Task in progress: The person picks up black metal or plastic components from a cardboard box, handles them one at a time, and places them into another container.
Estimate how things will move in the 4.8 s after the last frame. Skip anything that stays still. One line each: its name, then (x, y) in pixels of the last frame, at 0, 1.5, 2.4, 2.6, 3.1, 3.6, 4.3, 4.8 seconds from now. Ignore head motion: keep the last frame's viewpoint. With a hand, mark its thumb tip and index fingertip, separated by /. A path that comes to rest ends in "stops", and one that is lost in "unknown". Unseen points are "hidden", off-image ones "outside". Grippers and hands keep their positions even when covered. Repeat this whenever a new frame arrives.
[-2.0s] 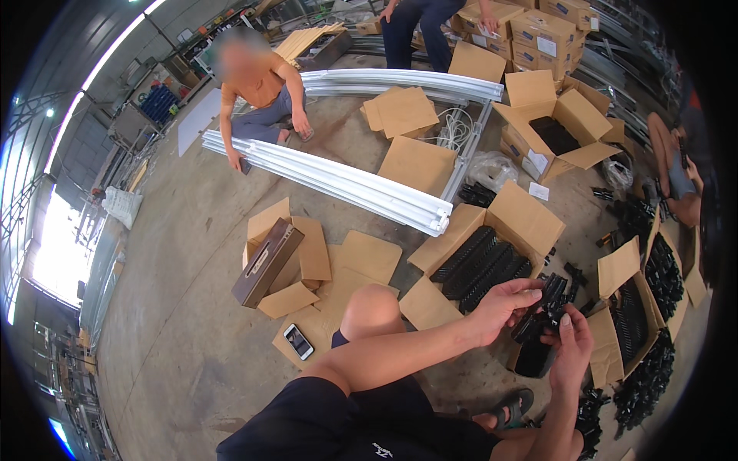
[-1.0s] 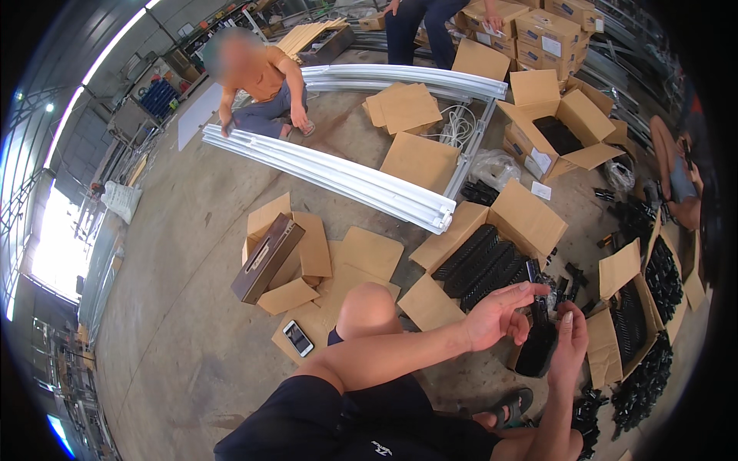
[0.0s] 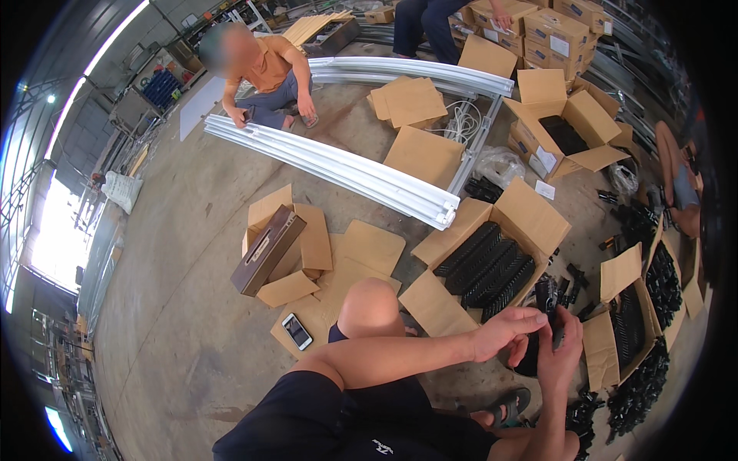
black metal pipe joint: (550, 309) (568, 310) outside outside hidden hidden hidden hidden
left hand: (542, 315)/(544, 336) (535, 315)/(542, 303) (546, 347)/(550, 338) (545, 351)/(548, 341) (537, 343)/(541, 333) (573, 302)/(577, 293) (536, 204)/(539, 206) (530, 204)/(535, 208)
right hand: (548, 330)/(561, 310) (577, 327)/(589, 308) outside outside outside unknown

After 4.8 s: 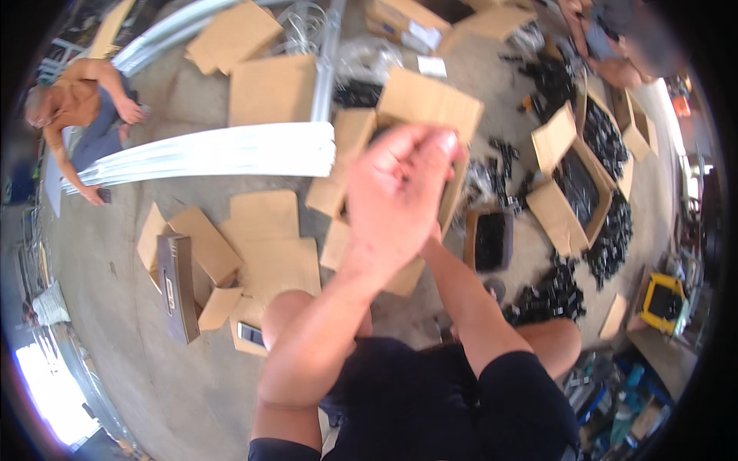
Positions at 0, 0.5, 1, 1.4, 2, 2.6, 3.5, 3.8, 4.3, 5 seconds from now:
black metal T-shaped pipe joint: hidden (436, 213) (506, 225) (520, 219) (509, 213) (509, 207) (514, 215) (515, 217) (521, 217) (514, 211)
left hand: (443, 140)/(450, 136) (459, 185)/(440, 189) (506, 256)/(505, 239) (500, 230)/(502, 221) (500, 222)/(505, 211) (504, 225)/(505, 200) (510, 231)/(510, 222) (518, 241)/(521, 220) (521, 245)/(526, 219) (513, 239)/(517, 210)
right hand: (411, 222)/(410, 226) (446, 193)/(457, 188) (515, 241)/(521, 238) (556, 232)/(570, 194) (530, 230)/(539, 207) (506, 244)/(512, 219) (496, 250)/(512, 222) (493, 251)/(500, 232) (496, 241)/(499, 224) (528, 235)/(530, 210)

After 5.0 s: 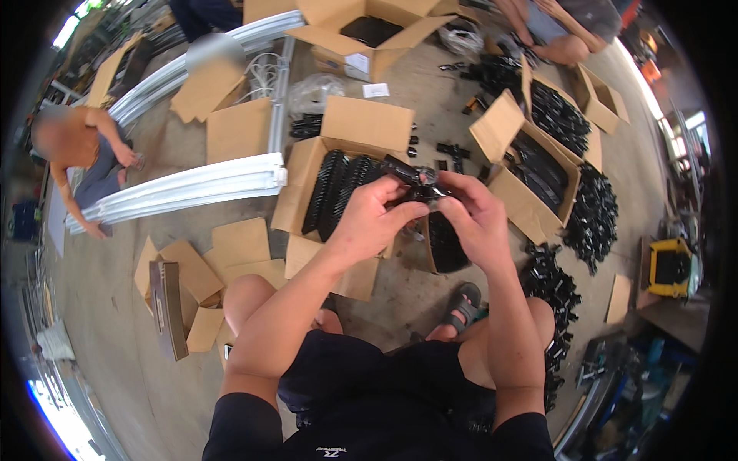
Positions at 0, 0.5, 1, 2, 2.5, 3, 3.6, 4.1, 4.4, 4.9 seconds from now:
black metal T-shaped pipe joint: (420, 182) (420, 186) (385, 181) (410, 181) (418, 203) (425, 198) (416, 200) (415, 197) (400, 179) (360, 155)
left hand: (423, 208)/(425, 182) (422, 209)/(407, 161) (398, 197)/(373, 141) (402, 196)/(376, 127) (414, 222)/(404, 155) (417, 221)/(410, 155) (412, 222)/(404, 155) (411, 219)/(400, 156) (396, 195)/(392, 176) (350, 166)/(347, 151)
right hand: (440, 202)/(441, 180) (430, 198)/(428, 188) (449, 225)/(450, 222) (474, 176)/(474, 168) (445, 214)/(443, 205) (436, 207)/(431, 199) (426, 208)/(423, 199) (429, 209)/(423, 197) (470, 171)/(471, 163) (431, 210)/(434, 210)

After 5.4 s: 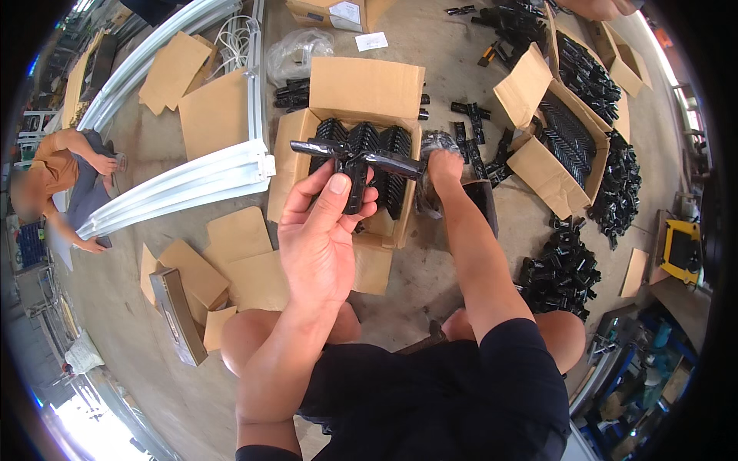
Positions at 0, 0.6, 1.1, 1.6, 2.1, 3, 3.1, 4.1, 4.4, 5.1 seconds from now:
black metal T-shaped pipe joint: (355, 164) (340, 164) (356, 170) (363, 181) (375, 183) (388, 179) (386, 178) (391, 178) (391, 177) (367, 200)
left hand: (336, 181)/(338, 161) (313, 185)/(319, 172) (338, 188)/(338, 178) (341, 198)/(339, 182) (352, 203)/(351, 187) (375, 202)/(365, 179) (375, 202)/(365, 179) (383, 200)/(371, 181) (384, 200)/(372, 180) (344, 225)/(344, 193)
right hand: (437, 157)/(439, 161) (437, 158)/(439, 161) (405, 189)/(408, 180) (386, 213)/(384, 203) (392, 198)/(390, 186) (410, 195)/(403, 197) (409, 194)/(402, 197) (413, 193)/(409, 193) (413, 190)/(410, 189) (464, 137)/(466, 145)

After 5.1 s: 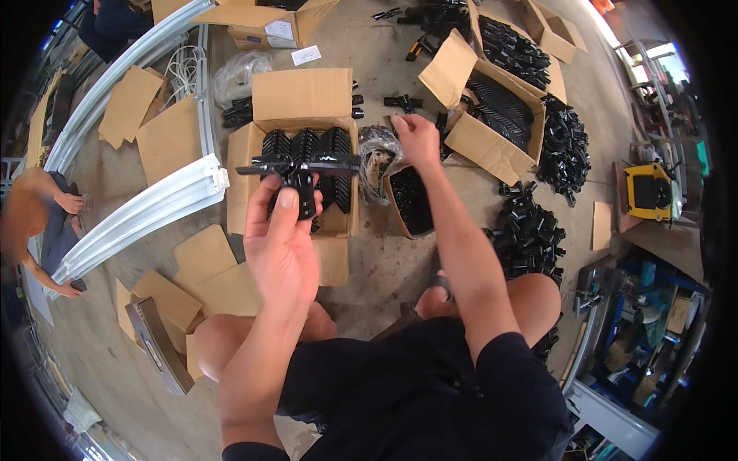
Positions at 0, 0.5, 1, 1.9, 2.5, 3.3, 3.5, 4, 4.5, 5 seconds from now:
black metal T-shaped pipe joint: (300, 174) (341, 187) (337, 206) (376, 313) (413, 374) (402, 216) (408, 210) (375, 196) (377, 216) (396, 209)
black metal clamp half: (442, 123) (408, 117) (360, 110) (448, 268) hidden hidden hidden hidden hidden hidden
left hand: (282, 196)/(281, 173) (310, 203)/(323, 159) (320, 200)/(340, 180) (367, 333)/(389, 299) (392, 373)/(431, 319) (398, 241)/(396, 199) (404, 235)/(403, 199) (375, 195)/(385, 176) (383, 201)/(388, 180) (398, 197)/(399, 178)
right hand: (393, 123)/(398, 131) (419, 146)/(424, 141) (383, 127)/(374, 115) (424, 312)/(400, 256) (448, 398)/(409, 355) (406, 237)/(413, 191) (406, 225)/(412, 186) (413, 141)/(411, 139) (417, 193)/(418, 186) (410, 181)/(411, 175)

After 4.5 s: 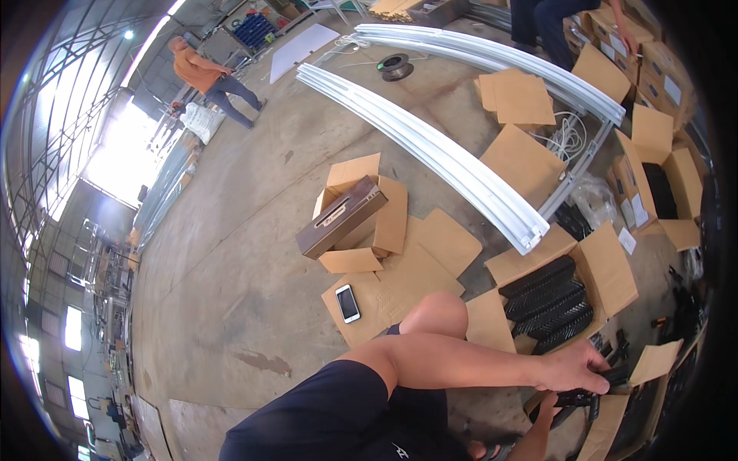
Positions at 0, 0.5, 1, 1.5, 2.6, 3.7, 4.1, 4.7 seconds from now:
black metal T-shaped pipe joint: (588, 392) (590, 398) (602, 367) (593, 382) (588, 386) (590, 402) (591, 391) (606, 332)
left hand: (602, 391)/(608, 385) (602, 396)/(606, 388) (598, 376)/(601, 360) (584, 393)/(596, 370) (576, 388)/(589, 373) (586, 402)/(598, 391) (592, 384)/(601, 373) (607, 316)/(611, 306)
right hand: (553, 394)/(559, 392) (561, 383)/(565, 381) (588, 385)/(589, 384) (614, 403)/(621, 396) (587, 396)/(604, 383) (597, 405)/(609, 391) (610, 388)/(612, 375) (577, 363)/(576, 364)

